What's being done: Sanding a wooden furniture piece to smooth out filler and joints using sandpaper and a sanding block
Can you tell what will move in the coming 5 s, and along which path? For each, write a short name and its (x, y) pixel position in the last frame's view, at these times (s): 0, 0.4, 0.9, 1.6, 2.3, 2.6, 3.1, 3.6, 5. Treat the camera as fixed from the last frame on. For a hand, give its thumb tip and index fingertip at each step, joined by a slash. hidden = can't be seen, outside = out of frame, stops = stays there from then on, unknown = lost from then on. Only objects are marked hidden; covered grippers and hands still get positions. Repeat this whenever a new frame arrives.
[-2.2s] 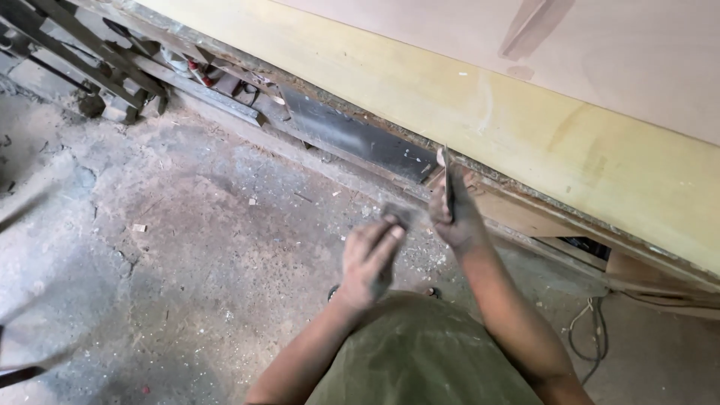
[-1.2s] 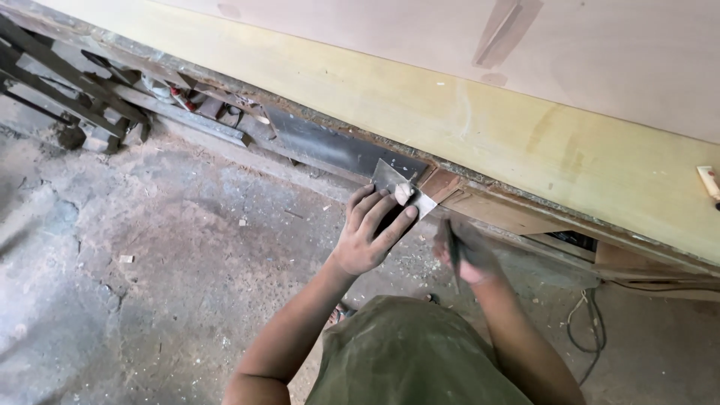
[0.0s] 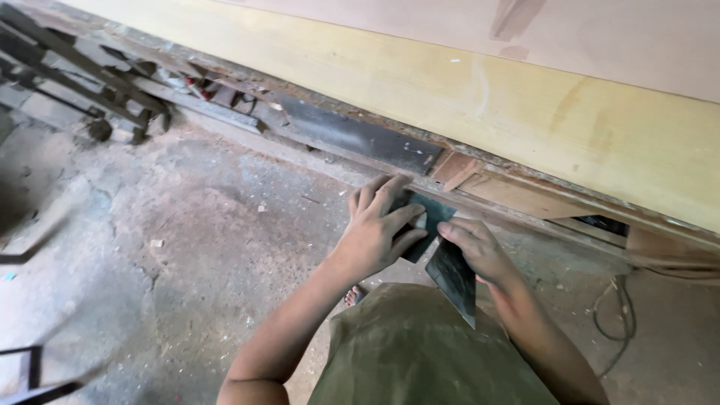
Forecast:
dark metal scraper blade: (425, 223) (393, 218) (408, 186) (363, 135) (326, 127) (330, 131) (295, 112) (287, 125) (379, 242)
dark metal scraper blade: (453, 279) (434, 268) (437, 229) (384, 172) (336, 159) (340, 166) (301, 155) (316, 191) (388, 253)
small lump of pale filler: (420, 220) (312, 211) (266, 201) (217, 152) (102, 74) hidden hidden hidden hidden
left hand: (428, 231)/(422, 207) (311, 213)/(321, 203) (258, 202)/(268, 194) (216, 142)/(212, 152) (113, 87)/(92, 100) (150, 81)/(156, 84) (192, 62)/(202, 65) (281, 123)/(287, 121) (388, 239)/(384, 241)
right hand: (440, 226)/(450, 249) (423, 221)/(430, 240) (427, 196)/(430, 204) (380, 141)/(382, 152) (332, 144)/(336, 152) (346, 162)/(339, 135) (308, 120)/(306, 138) (322, 170)/(335, 173) (375, 265)/(387, 243)

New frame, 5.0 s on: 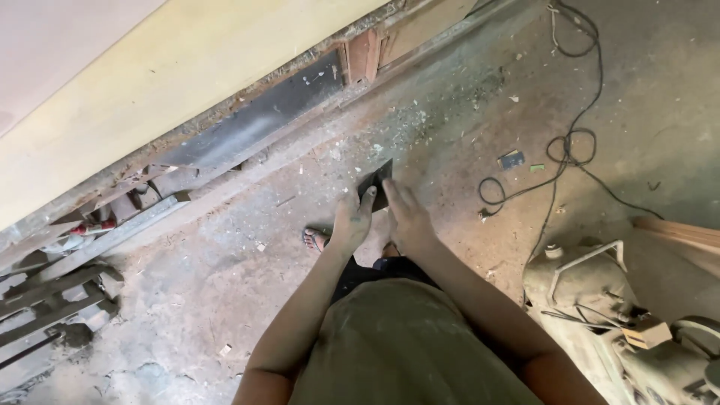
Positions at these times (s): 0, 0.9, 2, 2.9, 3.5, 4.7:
dark metal scraper blade: (375, 187) (382, 201) (350, 206) (318, 177) (295, 173) (352, 133)
dark metal scraper blade: (389, 186) (436, 186) (403, 188) (341, 189) (319, 179) (371, 130)
left hand: (379, 177)/(376, 181) (381, 227)/(392, 208) (340, 201)/(341, 202) (343, 222)/(332, 187) (325, 205)/(299, 168) (364, 156)/(356, 123)
right hand: (390, 205)/(381, 180) (448, 163)/(441, 187) (398, 182)/(411, 171) (328, 192)/(318, 164) (314, 185)/(299, 166) (369, 144)/(363, 119)

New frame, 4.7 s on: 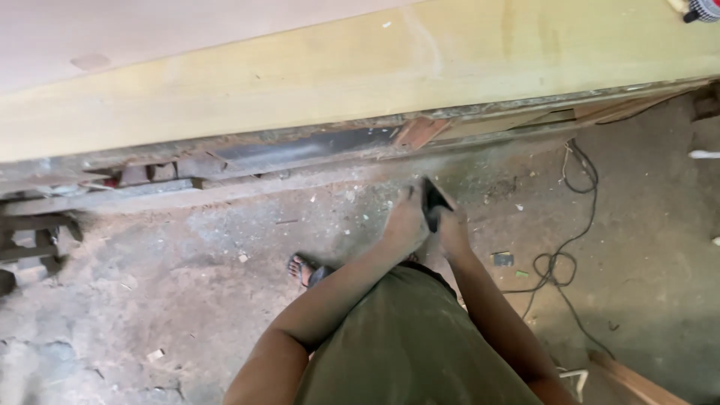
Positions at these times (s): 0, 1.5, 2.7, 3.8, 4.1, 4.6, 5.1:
dark metal scraper blade: (414, 196) (489, 191) (460, 180) (454, 178) (450, 196) (454, 196) (474, 199)
dark metal scraper blade: (435, 200) (524, 196) (532, 197) (478, 192) (472, 203) (522, 173) (503, 213)
left hand: (417, 220)/(421, 188) (495, 223)/(491, 183) (460, 206)/(453, 170) (446, 177)/(449, 196) (451, 186)/(458, 202) (452, 184)/(444, 184) (492, 215)/(481, 197)
right hand: (430, 212)/(431, 188) (521, 199)/(497, 168) (544, 208)/(508, 170) (484, 211)/(474, 195) (473, 212)/(467, 198) (519, 160)/(528, 163) (500, 209)/(490, 221)

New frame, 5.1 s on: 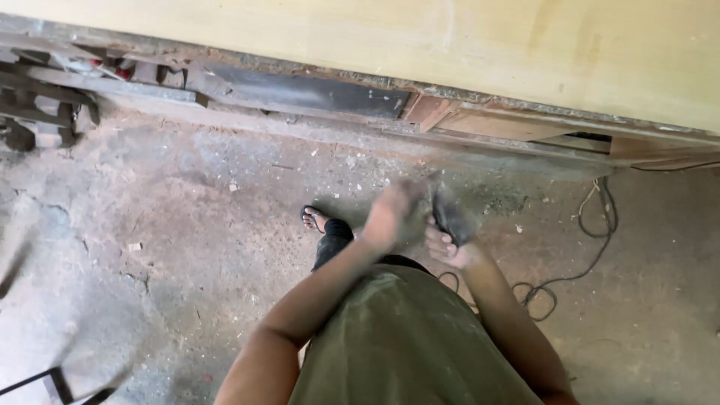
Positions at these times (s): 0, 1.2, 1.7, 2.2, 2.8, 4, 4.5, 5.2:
dark metal scraper blade: (419, 189) (337, 176) (351, 206) (417, 200) (464, 207) (427, 190) (421, 177) (414, 160)
dark metal scraper blade: (448, 214) (367, 189) (424, 201) (446, 206) (488, 200) (444, 177) (434, 175) (445, 158)
left hand: (430, 210)/(427, 189) (338, 183)/(339, 163) (346, 223)/(358, 207) (409, 203)/(414, 181) (476, 226)/(475, 173) (434, 203)/(450, 159) (425, 195)/(439, 150) (405, 164)/(424, 115)
right hand: (448, 209)/(429, 217) (368, 209)/(364, 186) (419, 222)/(424, 194) (447, 231)/(444, 209) (488, 219)/(489, 199) (446, 192)/(442, 175) (444, 172)/(442, 154) (453, 168)/(449, 148)

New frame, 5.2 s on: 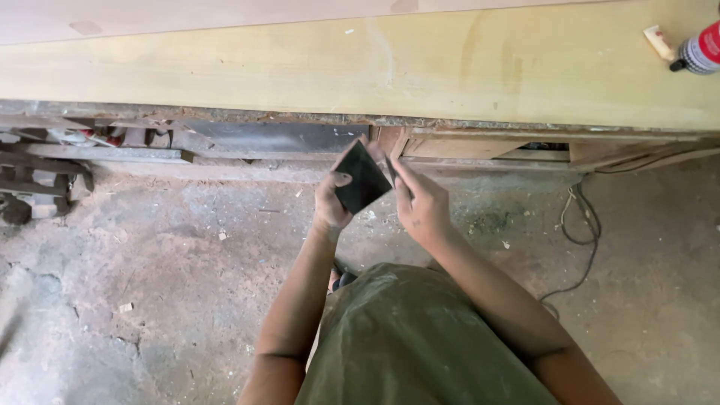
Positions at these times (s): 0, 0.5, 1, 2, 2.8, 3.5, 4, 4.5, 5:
dark metal scraper blade: (361, 177) (365, 174) (366, 178) (391, 172) (394, 174) (389, 179) (384, 187) (360, 190) (388, 206)
dark metal scraper blade: (391, 173) (378, 187) (382, 182) (409, 164) (405, 178) (411, 164) (400, 172) (432, 173) (426, 206)
left hand: (352, 181)/(365, 138) (356, 174)/(381, 144) (361, 182)/(388, 158) (402, 177)/(415, 171) (391, 180)/(401, 182) (392, 184)/(409, 171) (393, 207)/(400, 194) (365, 212)/(368, 179) (397, 228)/(395, 197)
right hand: (401, 182)/(392, 163) (381, 200)/(369, 187) (385, 198)/(375, 185) (410, 178)/(403, 162) (404, 199)/(396, 182) (408, 178)/(405, 160) (404, 186)/(397, 165) (439, 158)/(430, 178) (418, 195)/(410, 210)

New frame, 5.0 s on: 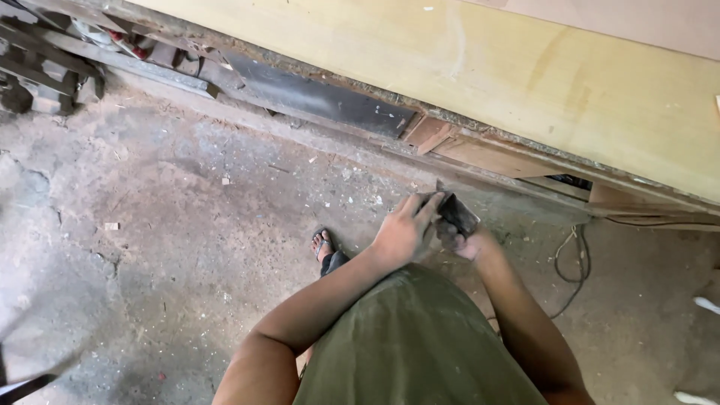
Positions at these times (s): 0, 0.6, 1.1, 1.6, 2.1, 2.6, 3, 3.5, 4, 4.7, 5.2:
dark metal scraper blade: (429, 202) (465, 192) (464, 196) (464, 187) (426, 175) (420, 190) (407, 199) (406, 219) (411, 200) (404, 208) (408, 212)
dark metal scraper blade: (457, 211) (459, 174) (470, 180) (471, 208) (497, 205) (430, 188) (419, 204) (458, 196) (478, 214) (436, 203) (462, 203)
left hand: (431, 227)/(439, 196) (465, 226)/(484, 203) (462, 224)/(478, 202) (464, 217)/(479, 193) (417, 166)/(405, 153) (429, 186)/(431, 186) (415, 194)/(416, 204) (413, 220)/(412, 227) (408, 178)/(397, 192) (393, 180)/(393, 183) (413, 219)/(418, 208)
right hand: (452, 198)/(439, 211) (460, 196)/(451, 220) (457, 198)/(446, 215) (456, 187)/(445, 200) (509, 197)/(511, 200) (430, 213)/(427, 193) (423, 221)/(418, 203) (458, 174)/(460, 175) (480, 218)/(489, 211) (436, 207)/(427, 194) (457, 199)/(460, 214)

